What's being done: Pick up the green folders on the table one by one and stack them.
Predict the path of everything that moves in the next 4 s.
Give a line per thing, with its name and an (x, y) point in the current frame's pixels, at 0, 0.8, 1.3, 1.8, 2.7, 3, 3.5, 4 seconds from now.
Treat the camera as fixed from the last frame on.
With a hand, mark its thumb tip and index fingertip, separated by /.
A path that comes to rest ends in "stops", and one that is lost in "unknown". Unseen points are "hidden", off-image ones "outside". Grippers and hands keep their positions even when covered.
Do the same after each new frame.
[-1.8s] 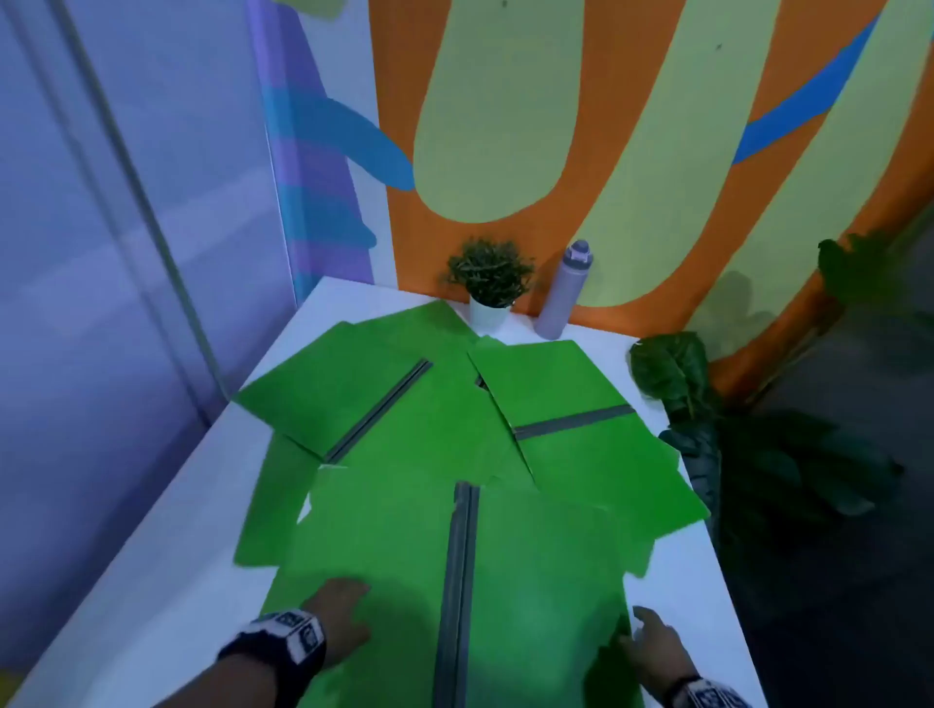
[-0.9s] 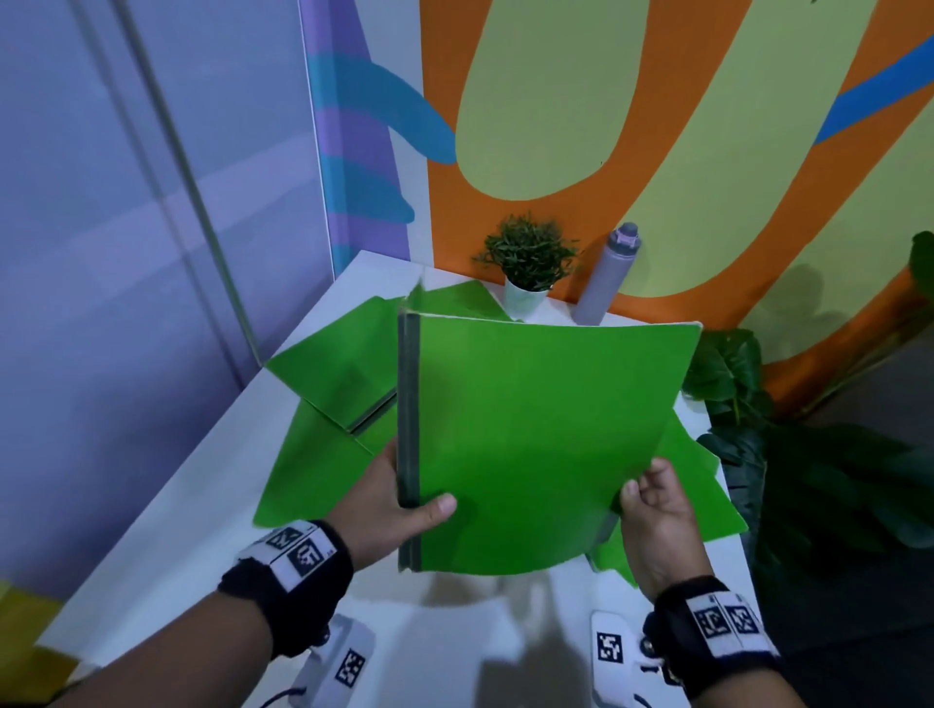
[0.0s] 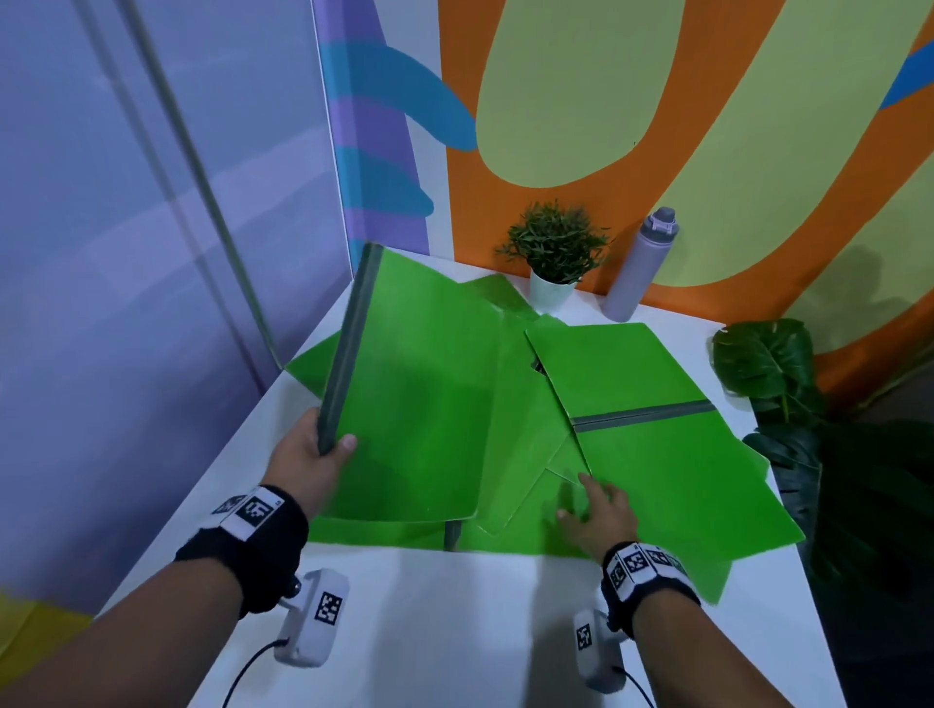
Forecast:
green folder with grey spine: (412, 394) (433, 467) (514, 526) (538, 569) (523, 530) (527, 543) (511, 445) (437, 491)
green folder with grey spine: (311, 365) (311, 365) (311, 365) (342, 486) (315, 492) (319, 488) (401, 392) (425, 329)
green folder with grey spine: (649, 431) (649, 431) (649, 431) (649, 431) (649, 431) (649, 431) (649, 431) (648, 496)
green folder with grey spine: (452, 534) (440, 678) outside stops
left hand: (357, 434)/(346, 424) (370, 499)/(364, 474) (417, 525)/(404, 489) (360, 563)/(353, 524) (309, 563)/(303, 562) (295, 543)/(294, 543) (330, 476)/(344, 483) (373, 477)/(366, 468)
right hand: (556, 513)/(579, 474) (565, 646)/(564, 580) (589, 550)/(620, 522) (622, 581)/(650, 548) (614, 532)/(643, 526) (614, 542)/(645, 535) (598, 491)/(619, 484) (575, 523)/(583, 492)

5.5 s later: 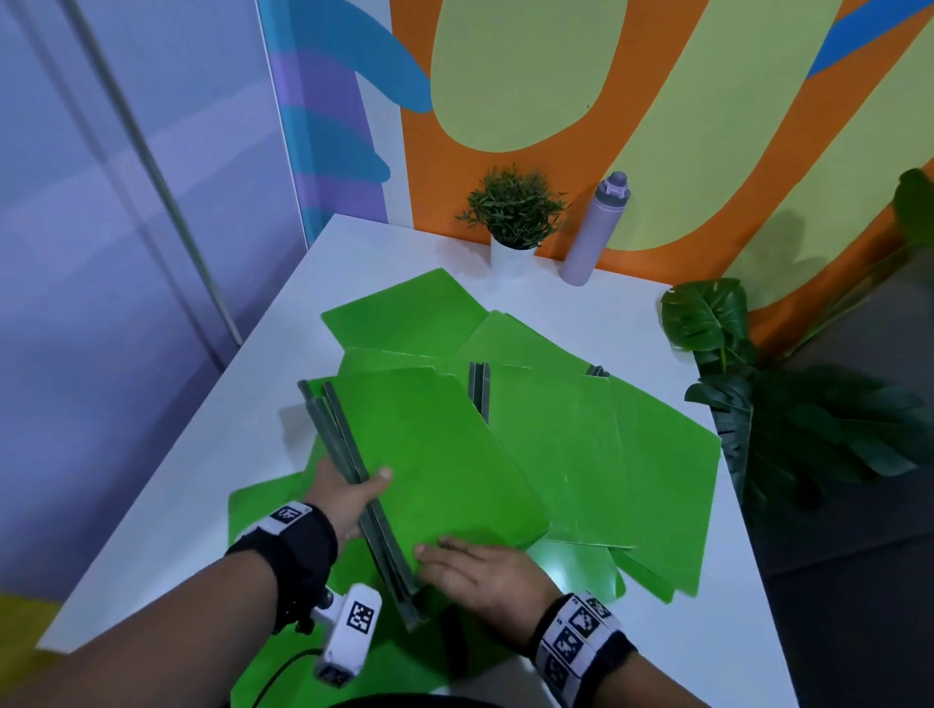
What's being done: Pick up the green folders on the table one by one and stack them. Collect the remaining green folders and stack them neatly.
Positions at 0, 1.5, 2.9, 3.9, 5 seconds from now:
green folder with grey spine: (430, 474) (543, 481) (425, 436) (321, 374) hidden
green folder with grey spine: (533, 445) (355, 481) hidden hidden hidden
green folder with grey spine: (416, 650) (416, 650) (416, 650) (534, 337) (366, 425)
green folder with grey spine: (657, 467) (657, 467) (607, 444) (608, 499) (580, 429)
left hand: (389, 471)/(357, 452) (412, 554)/(386, 539) (341, 480)/(337, 452) (258, 427)/(245, 400) (288, 463)/(279, 439)
right hand: (455, 592)/(420, 569) (616, 479)/(642, 464) (554, 482)/(549, 469) (635, 391)/(636, 369) (524, 502)/(520, 461)

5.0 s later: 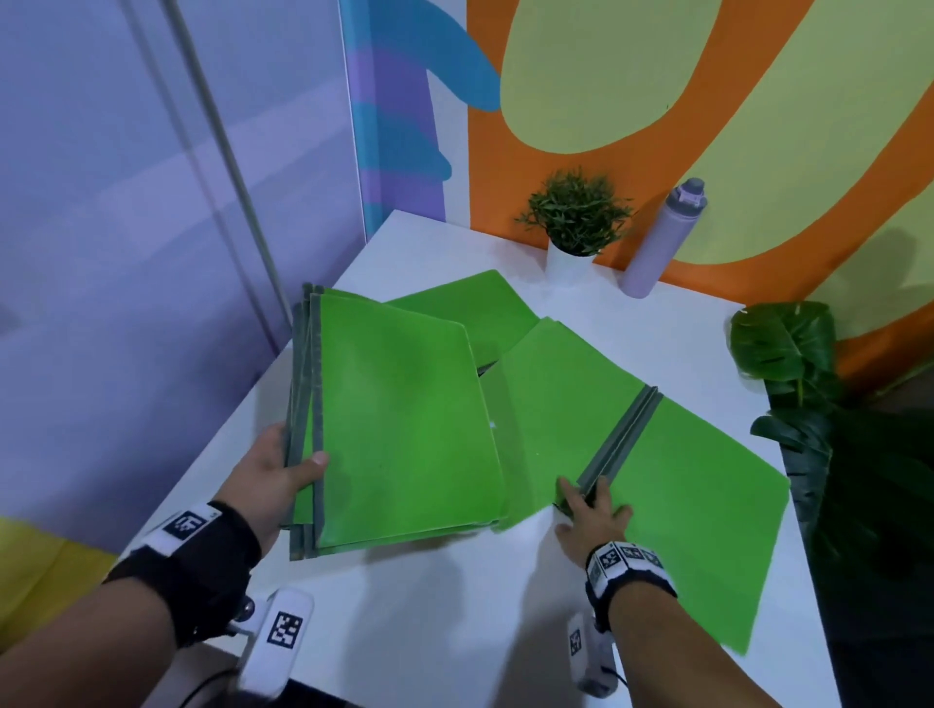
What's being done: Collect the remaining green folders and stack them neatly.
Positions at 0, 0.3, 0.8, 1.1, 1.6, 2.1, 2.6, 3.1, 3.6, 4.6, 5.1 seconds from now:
green folder with grey spine: (404, 423) (413, 427) (497, 514) (536, 564) (560, 585) (580, 569) (586, 572) (571, 464) (576, 535) (569, 474) (491, 484)
green folder with grey spine: (628, 453) (591, 470) (657, 504) (417, 469) (448, 476) hidden hidden hidden hidden hidden hidden
green folder with grey spine: (474, 307) (474, 307) (474, 307) (474, 307) (474, 307) (384, 488) (395, 468) (444, 397) hidden hidden hidden
green folder with grey spine: hidden hidden hidden hidden hidden hidden hidden (310, 427) (383, 439) (437, 368) hidden
left hand: (326, 454)/(319, 429) (333, 460)/(328, 433) (415, 524)/(419, 476) (422, 537)/(423, 524) (419, 546)/(431, 514) (351, 489)/(350, 476) (357, 479)/(358, 470) (371, 428)/(374, 428) (413, 494)/(411, 489) (357, 432)/(386, 416) (411, 499)/(403, 480)
right hand: (560, 523)/(559, 478) (551, 572)/(528, 525) (574, 529)/(600, 521) (621, 562)/(648, 546) (648, 578)/(670, 556) (667, 566)/(692, 543) (672, 563)/(696, 539) (654, 494)/(650, 493) (666, 547)/(684, 521) (646, 514)/(652, 502) (593, 495)/(615, 459)

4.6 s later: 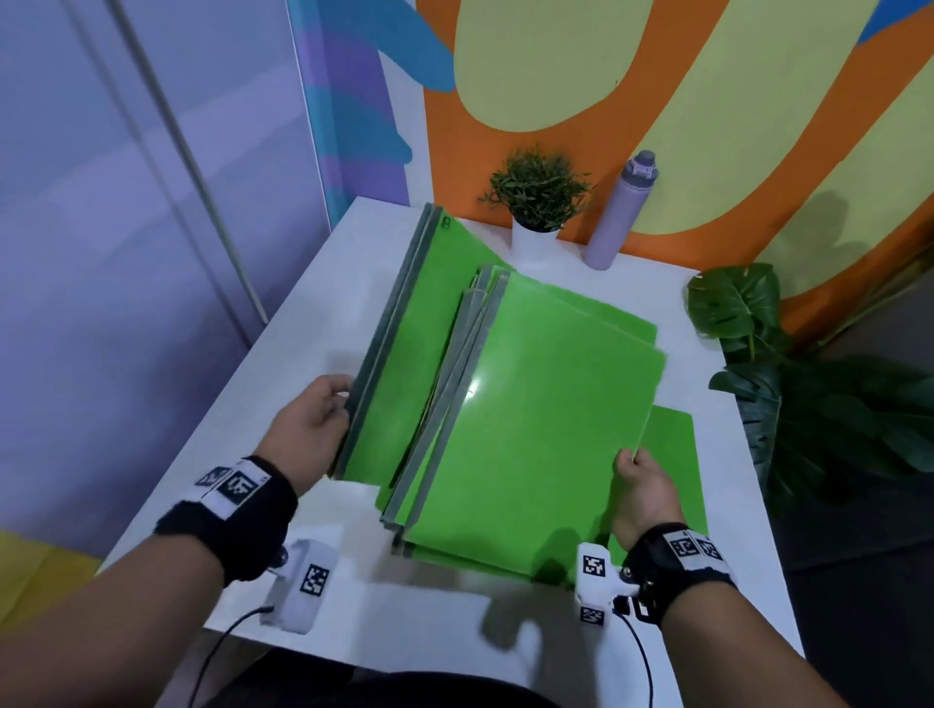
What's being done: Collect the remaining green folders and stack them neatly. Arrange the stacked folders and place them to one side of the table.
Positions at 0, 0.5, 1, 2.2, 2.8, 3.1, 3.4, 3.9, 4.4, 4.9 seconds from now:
green folder with grey spine: (540, 426) (469, 442) (415, 438) (418, 429) (419, 427) (420, 430) (436, 441) hidden hidden hidden
green folder with grey spine: (671, 453) (671, 453) (589, 464) (584, 452) (580, 424) (571, 423) (518, 369) (436, 434) (489, 395) (485, 412)
left hand: (339, 410)/(366, 392) (396, 469)/(388, 452) (354, 466)/(341, 453) (360, 451)/(347, 438) (356, 448)/(344, 440) (359, 460)/(344, 452) (378, 475)/(359, 478) (409, 474)/(368, 465) (398, 458)/(404, 404) (389, 446)/(389, 368)
right hand: (615, 464)/(621, 455) (567, 452)/(585, 418) (586, 560)/(589, 493) (621, 555)/(619, 497) (601, 498)/(621, 476) (662, 413)/(662, 412) (570, 399)/(561, 386) (489, 561)/(434, 526) (570, 411)/(585, 375) (578, 436)/(589, 375)

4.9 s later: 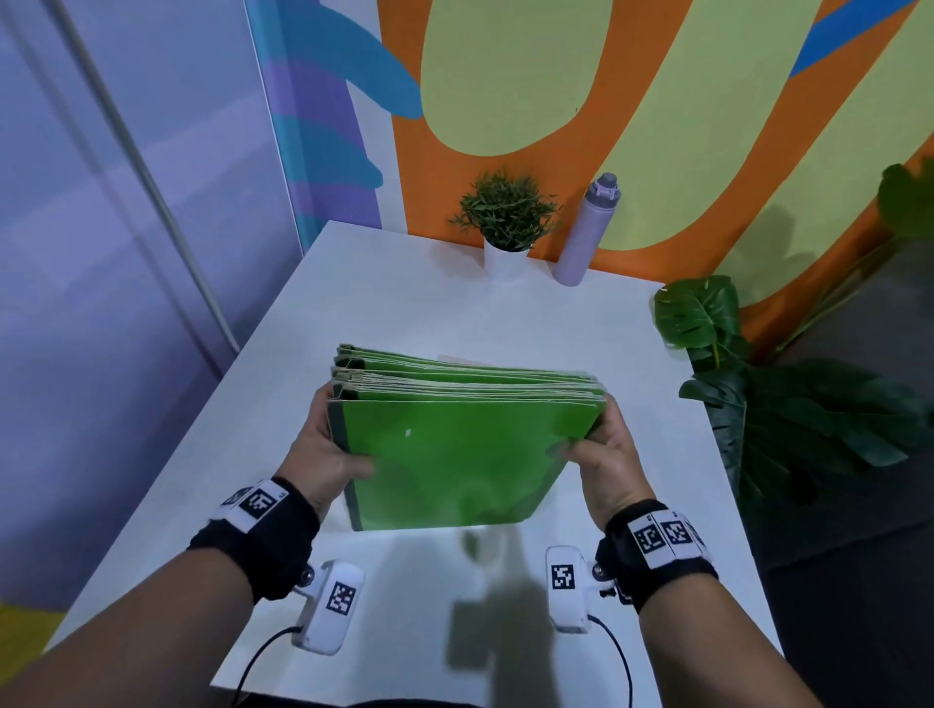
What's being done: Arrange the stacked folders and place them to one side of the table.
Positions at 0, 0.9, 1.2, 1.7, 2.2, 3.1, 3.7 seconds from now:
green folder with grey spine: (460, 457) (458, 464) (455, 466) (460, 463) (463, 465) (458, 354) (469, 380)
left hand: (369, 476)/(366, 396) (396, 437)/(340, 375) (386, 432)/(355, 385) (401, 423)/(369, 378) (401, 478)/(387, 442) (397, 420)/(375, 391) (410, 397)/(403, 406)
right hand: (556, 454)/(564, 394) (560, 423)/(571, 376) (558, 424)/(573, 384) (557, 428)/(564, 396) (548, 477)/(544, 458) (564, 387)/(550, 392) (526, 437)/(517, 424)

